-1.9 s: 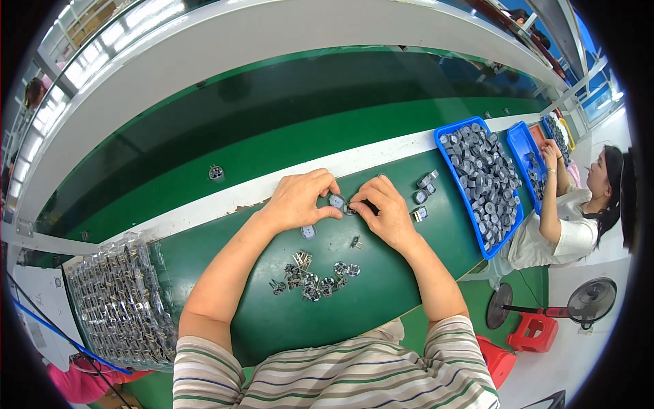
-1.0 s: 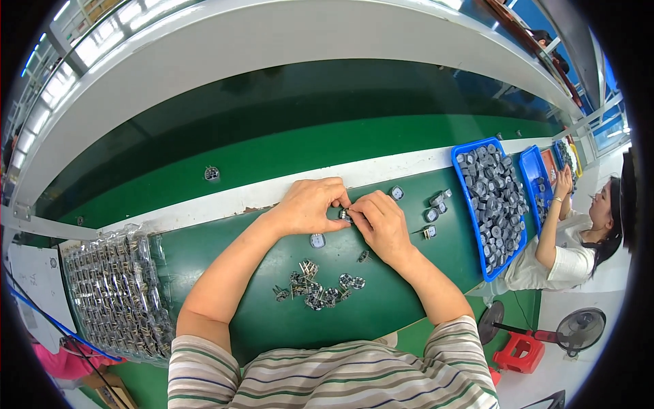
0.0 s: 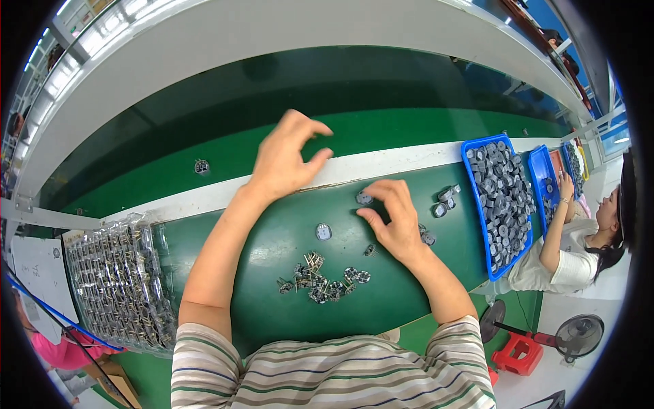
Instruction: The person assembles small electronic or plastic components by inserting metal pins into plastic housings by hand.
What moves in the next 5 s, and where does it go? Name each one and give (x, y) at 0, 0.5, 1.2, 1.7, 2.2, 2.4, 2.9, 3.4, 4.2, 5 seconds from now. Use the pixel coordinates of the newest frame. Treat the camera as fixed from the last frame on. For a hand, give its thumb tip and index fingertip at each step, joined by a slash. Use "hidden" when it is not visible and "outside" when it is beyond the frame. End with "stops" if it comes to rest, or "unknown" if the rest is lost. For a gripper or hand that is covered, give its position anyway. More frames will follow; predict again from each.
grey plastic housing: (301, 157) (265, 154) stops
grey plastic housing: (365, 198) (359, 198) (356, 196) (352, 197) (355, 203) (355, 203) (359, 207) (356, 208) (356, 194) (276, 151)
grey plastic housing: (323, 232) (346, 221) (360, 222) (368, 222) (368, 222) (368, 222) (368, 222) (368, 222) (368, 222) (361, 216)
metal pin insert: (301, 155) (265, 150) stops
metal pin insert: hidden hidden (344, 240) (374, 202) (372, 202) (372, 205) (380, 201) (357, 208) (361, 193) (276, 148)
left hand: (323, 156)/(324, 136) (346, 203)/(365, 191) (354, 208)/(355, 187) (350, 209)/(352, 188) (350, 211)/(350, 193) (351, 212)/(350, 195) (353, 215)/(350, 197) (353, 216)/(351, 197) (353, 205)/(349, 186) (356, 219)/(369, 194)
right hand: (361, 214)/(364, 194) (348, 240)/(341, 228) (352, 233)/(353, 227) (379, 199)/(383, 191) (373, 206)/(370, 196) (377, 206)/(369, 197) (379, 199)/(378, 192) (365, 204)/(369, 200) (374, 208)/(378, 200) (373, 234)/(382, 224)

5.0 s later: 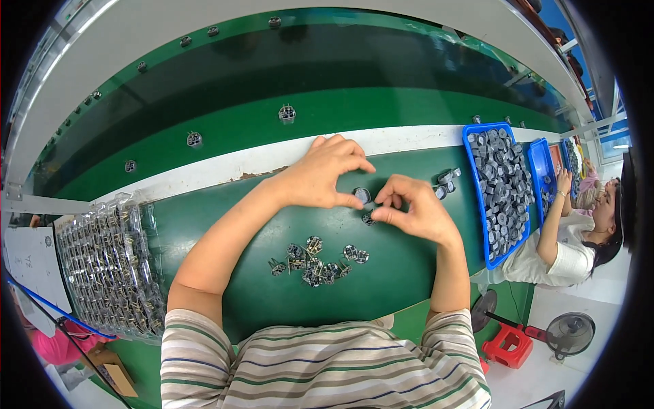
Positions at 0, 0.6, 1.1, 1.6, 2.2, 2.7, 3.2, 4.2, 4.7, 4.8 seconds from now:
grey plastic housing: (362, 195) (363, 180) (359, 175) (358, 168) (357, 171) (360, 175) (362, 182) stops
metal pin insert: hidden hidden (376, 181) (388, 179) (390, 170) (386, 181) (365, 183) stops
metal pin insert: (369, 218) (387, 208) stops
left hand: (357, 197)/(371, 172) (359, 191)/(355, 173) (354, 184)/(350, 168) (352, 176)/(347, 161) (354, 181)/(348, 164) (356, 185)/(351, 168) (358, 193)/(356, 175) stops
right hand: (373, 214)/(383, 204) (329, 251)/(329, 233) (378, 192)/(381, 185) (399, 172)/(401, 170) (396, 168)/(399, 171) (388, 175)/(390, 172) (371, 177)/(377, 176) stops

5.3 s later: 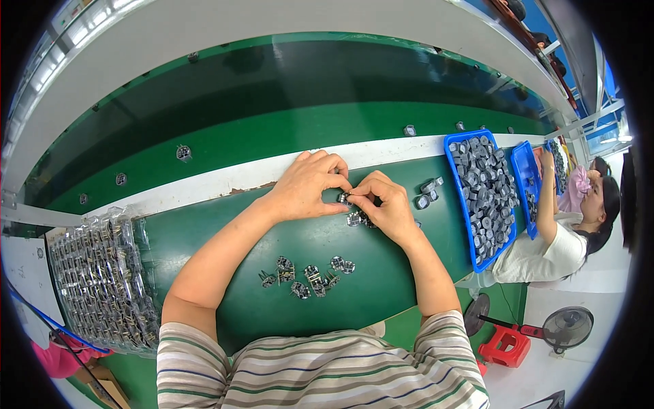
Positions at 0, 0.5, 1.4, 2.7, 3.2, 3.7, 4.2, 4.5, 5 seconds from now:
grey plastic housing: (343, 198) (290, 130) (189, 143) stops
metal pin insert: (344, 198) (290, 128) (189, 142) stops
metal pin insert: hidden (355, 224) (363, 194) (392, 211) (364, 192) (382, 177) (351, 200) (350, 195) (347, 194)
left hand: (343, 210)/(344, 194) (289, 138)/(284, 125) (335, 187)/(343, 170) (341, 200)/(344, 174) (337, 207)/(338, 200) (343, 212)/(338, 183) (339, 207)/(338, 188) stops
right hand: (353, 199)/(355, 193) (356, 219)/(359, 211) (362, 190)/(366, 189) (384, 200)/(387, 203) (359, 184)/(360, 185) (379, 171)/(376, 173) (350, 194)/(353, 193) stops

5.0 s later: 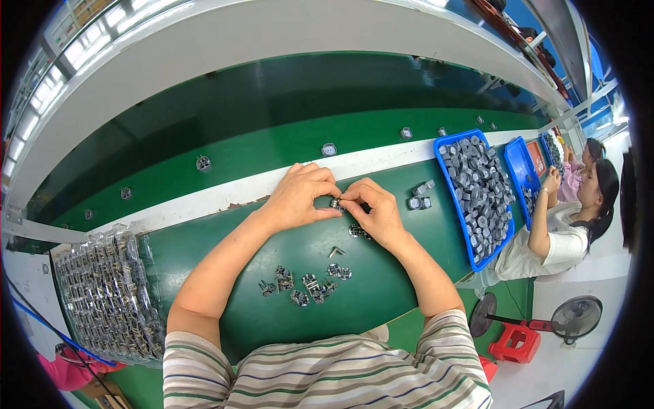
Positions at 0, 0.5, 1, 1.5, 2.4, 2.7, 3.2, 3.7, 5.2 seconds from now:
grey plastic housing: (335, 203) (279, 146) hidden hidden (183, 159) stops
grey plastic housing: (328, 149) (328, 149) (328, 149) (298, 148) (328, 171) (324, 175) (319, 173) (262, 133) (227, 136)
metal pin insert: (336, 202) (279, 145) hidden hidden (182, 157) stops
metal pin insert: (355, 231) (354, 231) (354, 203) (353, 201) (336, 181) (326, 185) (323, 183) (262, 135) (226, 133)
metal pin insert: (368, 232) (368, 232) (368, 232) (368, 232) (368, 232) (368, 232) (368, 232) hidden (352, 158)
left hand: (337, 216)/(335, 199) (282, 155)/(275, 144) (313, 172)/(319, 159) (296, 157)/(299, 143) (326, 200)/(328, 159) (327, 202)/(328, 161) (326, 200)/(330, 162) (267, 150)/(257, 124) (309, 164)/(309, 146)
right hand: (345, 203)/(347, 198) (360, 239)/(360, 227) (356, 201)/(359, 192) (359, 200)/(364, 196) (340, 184)/(345, 180) (333, 190)/(339, 186) (332, 191)/(337, 181) (370, 242)/(362, 234) (353, 151)/(353, 149)

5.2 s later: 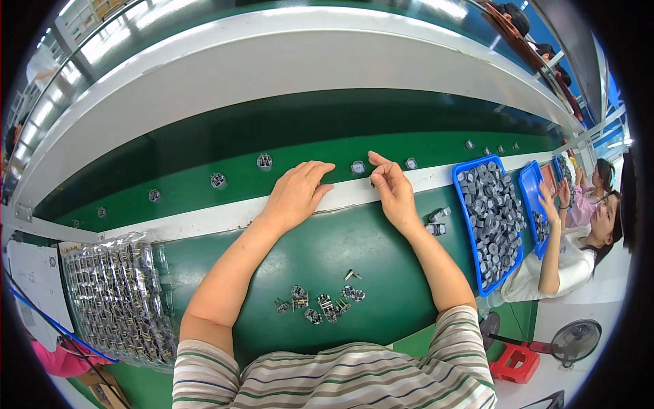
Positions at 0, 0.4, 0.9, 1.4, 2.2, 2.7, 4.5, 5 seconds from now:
grey plastic housing: (358, 168) (358, 168) (342, 196) (339, 199) (338, 196) (301, 164) (265, 162) (265, 162)
grey plastic housing: (411, 164) (411, 164) (411, 164) (411, 164) (411, 164) (411, 164) (336, 160) (330, 163)
metal pin insert: (373, 183) (369, 182) (364, 189) (341, 199) (339, 195) (301, 162) (266, 160) (266, 160)
metal pin insert: (353, 275) (353, 275) (353, 275) (353, 275) (353, 275) hidden (346, 162) (334, 168)
left hand: (330, 186)/(331, 168) (342, 178)/(336, 157) (337, 204)/(337, 190) (339, 208)/(339, 190) (340, 209)/(340, 192) (304, 175)/(300, 158) (340, 171)/(331, 154) (336, 181)/(328, 164)
right hand: (374, 175)/(373, 172) (370, 177)/(370, 177) (364, 185)/(367, 186) (345, 191)/(348, 188) (346, 195)/(355, 186) (350, 264)/(346, 260) (348, 156)/(348, 155) (339, 165)/(339, 163)

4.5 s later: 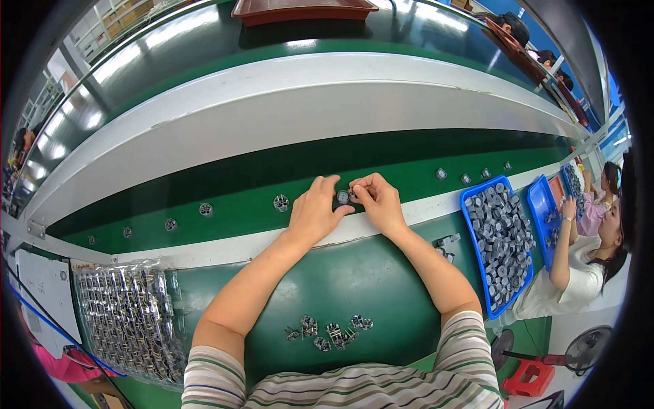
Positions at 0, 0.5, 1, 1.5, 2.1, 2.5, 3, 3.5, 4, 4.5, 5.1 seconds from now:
grey plastic housing: (342, 197) (338, 201) (336, 203) (331, 193) (312, 190) (296, 187) stops
grey plastic housing: (440, 174) (440, 174) (440, 174) (440, 174) (440, 174) (440, 174) (440, 174) (440, 174) (372, 193) (358, 207) (346, 206)
metal pin insert: (354, 194) (341, 201) (337, 203) (333, 192) (313, 188) (296, 184) stops
metal pin insert: hidden hidden hidden hidden hidden (343, 260) (345, 240) (351, 229) (357, 218) (362, 207) (355, 205)
left hand: (348, 202)/(339, 185) (345, 212)/(336, 195) (341, 216)/(335, 201) (338, 203)/(332, 190) (338, 190)/(336, 170) (347, 210)/(352, 208) (345, 210)/(351, 206) (347, 211)/(351, 208) (353, 211)/(351, 190) (349, 212)/(346, 193) (348, 214)/(346, 197)
right hand: (356, 187)/(356, 185) (347, 196)/(347, 194) (345, 198)/(346, 196) (356, 201)/(357, 183) (325, 325)/(317, 318) (339, 254)/(345, 255) (350, 249)/(355, 243) (352, 245)/(351, 238) (374, 187)/(378, 187) (361, 197)/(361, 194) (356, 196)/(358, 196)

